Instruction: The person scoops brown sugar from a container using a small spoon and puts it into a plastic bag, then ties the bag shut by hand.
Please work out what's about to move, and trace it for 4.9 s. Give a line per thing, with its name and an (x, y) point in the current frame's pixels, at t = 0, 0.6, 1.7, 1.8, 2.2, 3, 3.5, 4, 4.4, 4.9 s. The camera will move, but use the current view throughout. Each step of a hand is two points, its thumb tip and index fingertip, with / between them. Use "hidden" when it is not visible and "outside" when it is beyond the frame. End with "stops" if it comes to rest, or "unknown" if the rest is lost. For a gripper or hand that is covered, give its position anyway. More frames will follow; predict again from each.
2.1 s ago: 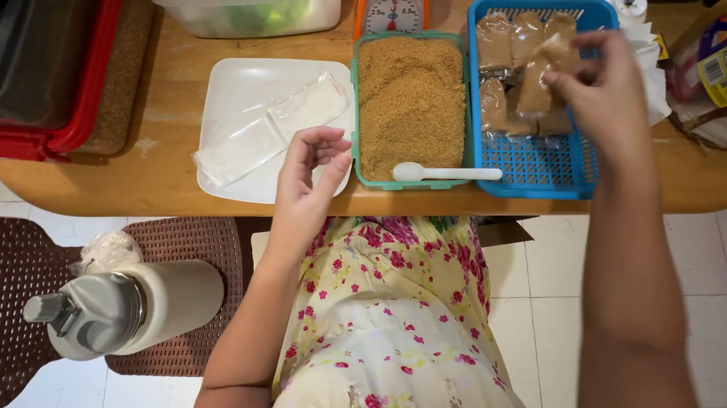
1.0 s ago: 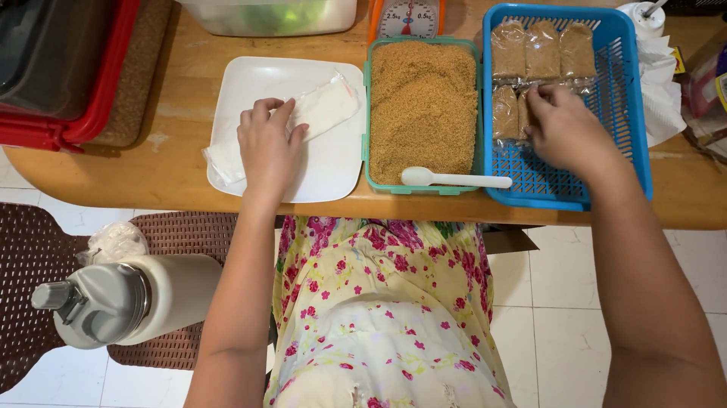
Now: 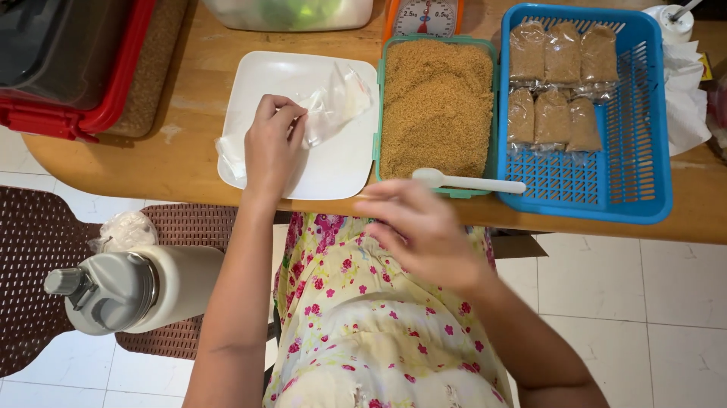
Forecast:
clear plastic bag: (327, 108) (318, 113) (243, 109) (264, 137) (361, 160) (374, 164) (374, 161) (399, 203) (415, 210) (414, 214)
left hand: (302, 117)/(303, 117) (294, 114)/(296, 113) (228, 105)/(256, 84) (169, 123)/(246, 74) (301, 131)/(310, 94) (301, 124)/(320, 130) (290, 128)/(311, 131) (387, 190)/(379, 136) (407, 210)/(407, 209) (396, 221)/(395, 215)
right hand: (370, 226)/(356, 209) (297, 171)/(304, 144) (366, 179)/(356, 177) (388, 186)/(381, 177) (465, 185)/(462, 177) (504, 174)/(476, 195) (475, 192)/(471, 187) (429, 201)/(424, 204) (421, 208)/(423, 201) (435, 195)/(430, 197)

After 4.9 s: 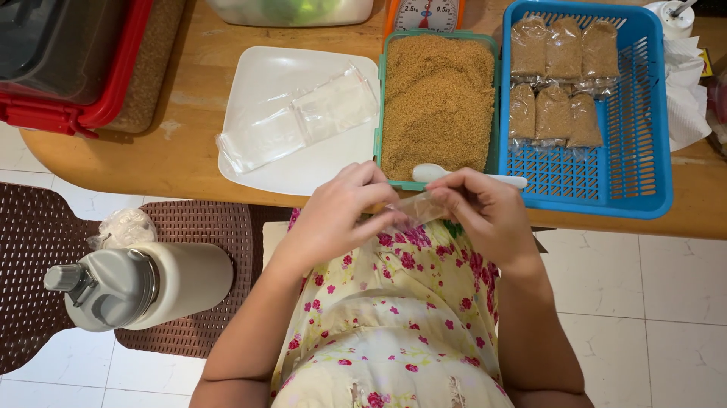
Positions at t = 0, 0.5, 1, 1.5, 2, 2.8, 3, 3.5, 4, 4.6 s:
clear plastic bag: (416, 210) (411, 207) (411, 205) (416, 209) (419, 215) (409, 224) (415, 215) (408, 217) (407, 211) (410, 204)
left hand: (398, 217)/(397, 211) (395, 200)/(412, 190) (394, 186)/(402, 212) (401, 200)/(410, 203) (411, 207)/(419, 201) (416, 224)/(421, 213) (411, 220)/(414, 226) (411, 208)/(410, 222) (402, 192)/(403, 213) (412, 219)/(416, 206)
right hand: (436, 190)/(431, 192) (446, 190)/(431, 186) (431, 184)/(429, 180) (432, 192)/(424, 166) (436, 178)/(434, 208) (423, 202)/(421, 205) (442, 192)/(436, 186) (419, 194)/(428, 207) (427, 200)/(416, 171) (422, 190)/(418, 195)

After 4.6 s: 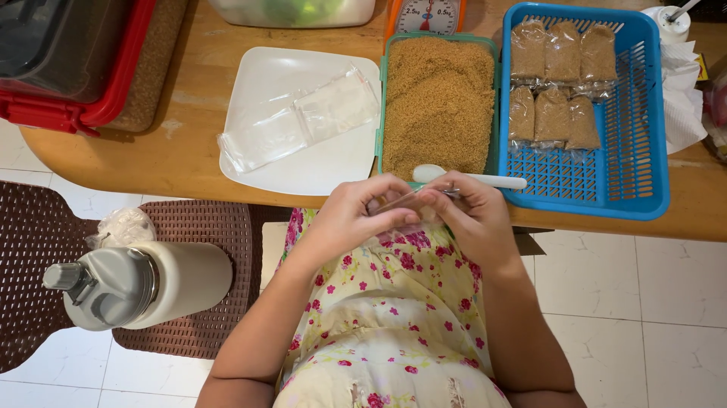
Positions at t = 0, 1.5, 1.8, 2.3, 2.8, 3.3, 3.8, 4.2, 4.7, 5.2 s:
clear plastic bag: (411, 204) (412, 158) (402, 167) (399, 165) (405, 164) (399, 156) (407, 152) (407, 147) stops
small white plastic spoon: (467, 178) (467, 178) (467, 178) (467, 178) (467, 178) (467, 178) (467, 178) (464, 175) (499, 159) (445, 171)
left hand: (413, 219)/(417, 206) (344, 126)/(321, 87) (422, 170)/(400, 157) (405, 156)/(397, 154) (402, 159)/(400, 156) (409, 162)/(400, 161) (401, 152)/(401, 147) (398, 145)/(401, 143) stops
right hand: (423, 191)/(419, 195) (441, 164)/(438, 152) (408, 162)/(405, 146) (401, 188)/(408, 151) (425, 162)/(424, 165) (416, 162)/(408, 159) (468, 160)/(482, 144) (477, 181)/(487, 173) (526, 154)/(507, 153) (457, 172)/(461, 170)

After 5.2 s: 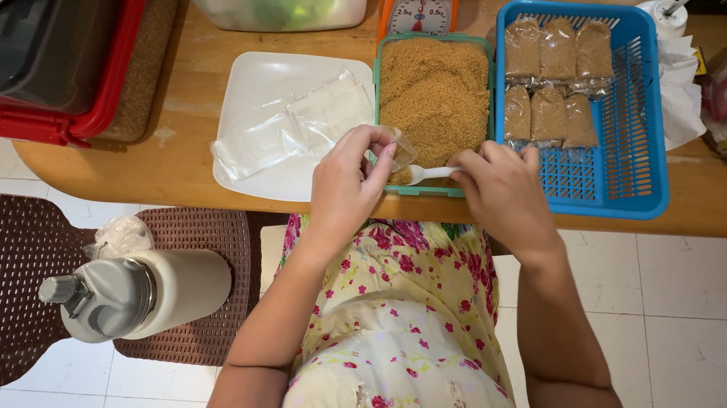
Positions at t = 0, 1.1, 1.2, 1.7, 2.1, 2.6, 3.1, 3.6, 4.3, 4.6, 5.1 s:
small white plastic spoon: (441, 172) (493, 174) (496, 174) (478, 172) (441, 166) (464, 143) (494, 177) (448, 173) (478, 171) (478, 164) (435, 159)
left hand: (392, 148)/(390, 146) (407, 145)/(410, 142) (411, 146)/(411, 145) (413, 148)/(410, 150) (401, 142)/(400, 139) (385, 135)/(382, 138) (396, 138)/(399, 138) (398, 138)/(399, 139) (404, 143)/(405, 143) stops
right hand: (453, 173)/(457, 171) (508, 185)/(505, 174) (510, 184)/(507, 174) (481, 177)/(483, 166) (440, 146)/(432, 153) (477, 140)/(477, 135) (519, 168)/(504, 181) (449, 176)/(451, 169) (498, 180)/(493, 168) (498, 170)/(491, 161) (439, 144)/(437, 154)

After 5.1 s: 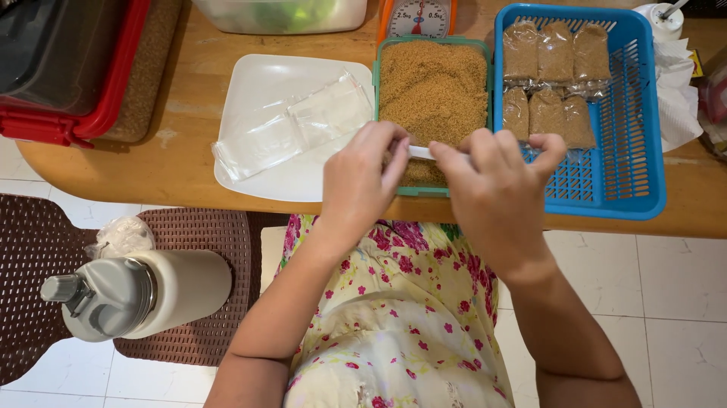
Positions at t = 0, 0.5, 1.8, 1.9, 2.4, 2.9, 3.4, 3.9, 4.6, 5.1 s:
clear plastic bag: (403, 152) (399, 138) (407, 147) (407, 147) (404, 152) (407, 157) (408, 153) (398, 138) (404, 135) (405, 141)
small white plastic spoon: (429, 154) (488, 150) (481, 166) (487, 163) (465, 160) (447, 157) (431, 153) (437, 142) (475, 140) (480, 175)
left hand: (405, 145)/(405, 145) (393, 138)/(393, 140) (400, 145)/(401, 146) (401, 145)/(403, 145) (405, 145)/(407, 146) (414, 145)/(408, 150) (414, 142)/(409, 142) (394, 128)/(387, 131) (399, 131)/(395, 133) (397, 144)/(394, 141)
right hand: (437, 144)/(436, 154) (509, 152)/(511, 150) (508, 175)/(500, 168) (515, 174)/(509, 164) (485, 167)/(482, 157) (456, 160)/(456, 157) (447, 140)/(435, 150) (458, 130)/(439, 141) (493, 134)/(488, 143) (489, 171)/(493, 178)

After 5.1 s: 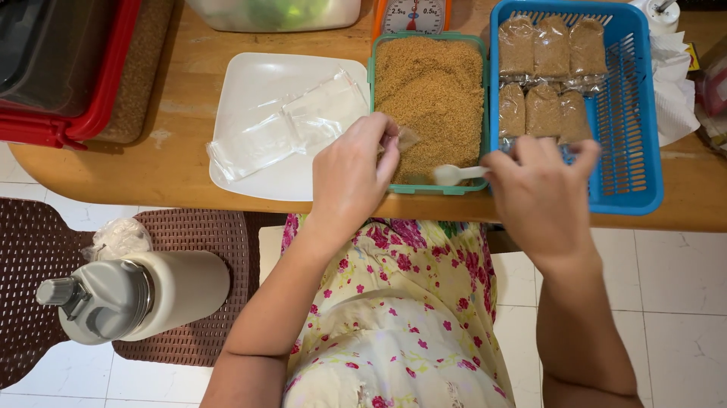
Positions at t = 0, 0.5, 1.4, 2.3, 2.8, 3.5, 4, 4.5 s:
small white plastic spoon: (477, 172) (434, 176) (435, 175) (461, 167) (447, 159) (444, 142) (472, 165) (432, 176)
left hand: (392, 142)/(390, 139) (397, 142)/(392, 143) (399, 143)/(392, 146) (405, 143)/(405, 141) (406, 142)/(410, 138) (397, 132)/(393, 135) stops
right hand: (486, 168)/(489, 175) (442, 181)/(442, 174) (446, 180)/(446, 173) (480, 176)/(482, 165) (454, 166)/(458, 156) (454, 135)/(457, 150) (480, 160)/(483, 167) (444, 180)/(445, 174)

